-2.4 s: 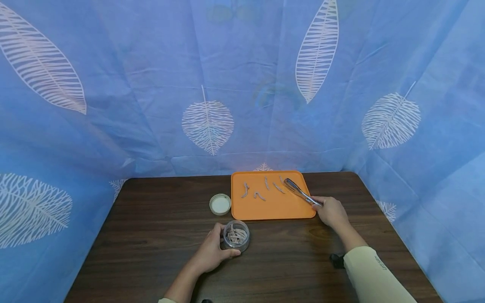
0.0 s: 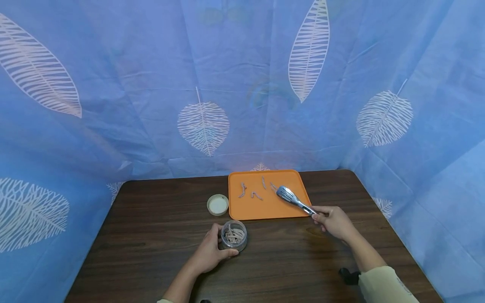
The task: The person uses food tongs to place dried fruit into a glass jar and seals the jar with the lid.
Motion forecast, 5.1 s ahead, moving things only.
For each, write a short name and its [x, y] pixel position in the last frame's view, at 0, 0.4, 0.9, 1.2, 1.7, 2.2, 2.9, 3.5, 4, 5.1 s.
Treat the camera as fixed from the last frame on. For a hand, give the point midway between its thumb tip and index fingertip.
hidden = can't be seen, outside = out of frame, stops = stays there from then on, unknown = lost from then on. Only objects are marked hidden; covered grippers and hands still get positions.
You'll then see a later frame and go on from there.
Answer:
metal food tongs: [296, 201] [288, 207] [281, 217] [276, 222] [270, 230] [264, 229] [270, 216] [279, 194] [278, 202] [279, 204]
thin dried fruit strip: [274, 189] [263, 196] [252, 209] [245, 215] [239, 225] hidden hidden hidden hidden hidden
right hand: [317, 212] [310, 217] [301, 224] [296, 228] [292, 234] [286, 232] [288, 222] [297, 203] [295, 210] [294, 211]

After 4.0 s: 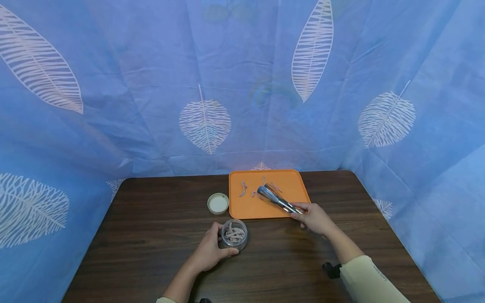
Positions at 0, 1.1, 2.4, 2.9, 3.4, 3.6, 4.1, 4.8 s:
metal food tongs: [279, 201] [280, 203] [282, 202] [278, 206] [276, 212] [274, 216] [270, 226] [265, 232]
hooked dried fruit strip: [257, 195] [257, 195] [260, 191] [255, 195] [250, 202] [247, 206] [240, 217] [235, 228]
right hand: [296, 209] [295, 211] [300, 211] [298, 215] [296, 222] [294, 225] [291, 234] [285, 241]

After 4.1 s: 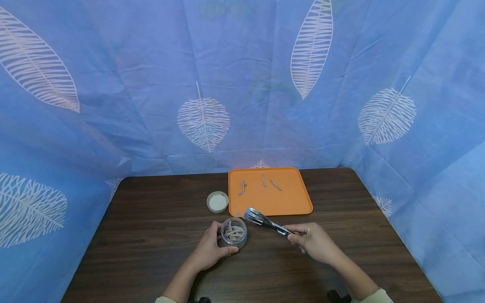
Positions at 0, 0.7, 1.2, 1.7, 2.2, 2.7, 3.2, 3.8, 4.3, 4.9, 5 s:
metal food tongs: [270, 224] [264, 231] [265, 228] [274, 215] [290, 197] [297, 191] [295, 195] stops
hooked dried fruit strip: [239, 215] [234, 227] hidden hidden hidden hidden hidden hidden hidden hidden hidden
right hand: [290, 232] [284, 239] [284, 237] [292, 225] [306, 208] [312, 199] [309, 203] stops

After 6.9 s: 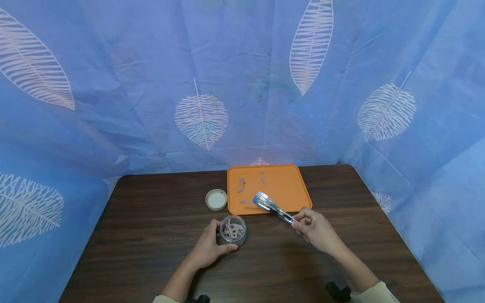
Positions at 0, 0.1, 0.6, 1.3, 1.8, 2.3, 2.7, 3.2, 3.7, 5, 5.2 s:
metal food tongs: [277, 210] [274, 212] [268, 223] [264, 226] [266, 218] [272, 196] [282, 182] [282, 187] stops
long dried fruit strip: [248, 202] [244, 205] [236, 219] hidden hidden hidden hidden hidden hidden hidden hidden
right hand: [298, 223] [295, 225] [290, 235] [283, 237] [283, 227] [289, 208] [296, 194] [295, 197] [295, 196] [298, 197] [299, 197]

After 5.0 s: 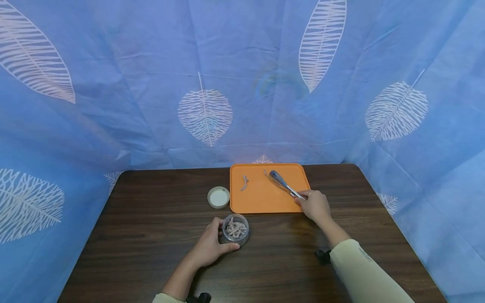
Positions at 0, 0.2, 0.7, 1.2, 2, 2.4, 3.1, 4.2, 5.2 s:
metal food tongs: [288, 187] [288, 186] [287, 187] [281, 194] [280, 214] [276, 226] [269, 229] [266, 218] [269, 191]
short dried fruit strip: [268, 175] [268, 175] [266, 175] [258, 180] [251, 200] [244, 216] [238, 223] hidden hidden
right hand: [302, 196] [303, 196] [304, 198] [300, 205] [300, 227] [296, 236] [292, 238] [285, 229] [286, 201]

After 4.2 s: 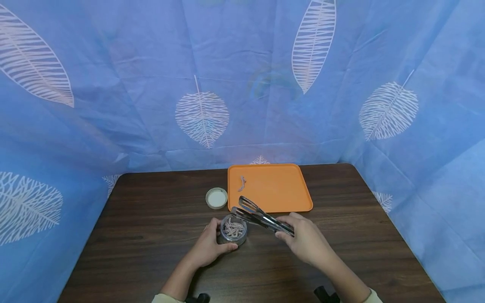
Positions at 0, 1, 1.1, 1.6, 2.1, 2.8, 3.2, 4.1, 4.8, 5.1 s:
metal food tongs: [263, 217] [266, 191] [266, 190] [258, 188] [256, 187] [257, 188] [256, 186] [250, 203] [257, 228] [257, 230]
curved dried fruit strip: [242, 183] [242, 183] [242, 183] [242, 183] [242, 183] [242, 186] [242, 184] [226, 192] [229, 216] [229, 221]
right hand: [282, 227] [283, 200] [282, 199] [274, 195] [272, 196] [272, 197] [272, 197] [269, 214] [276, 239] [279, 242]

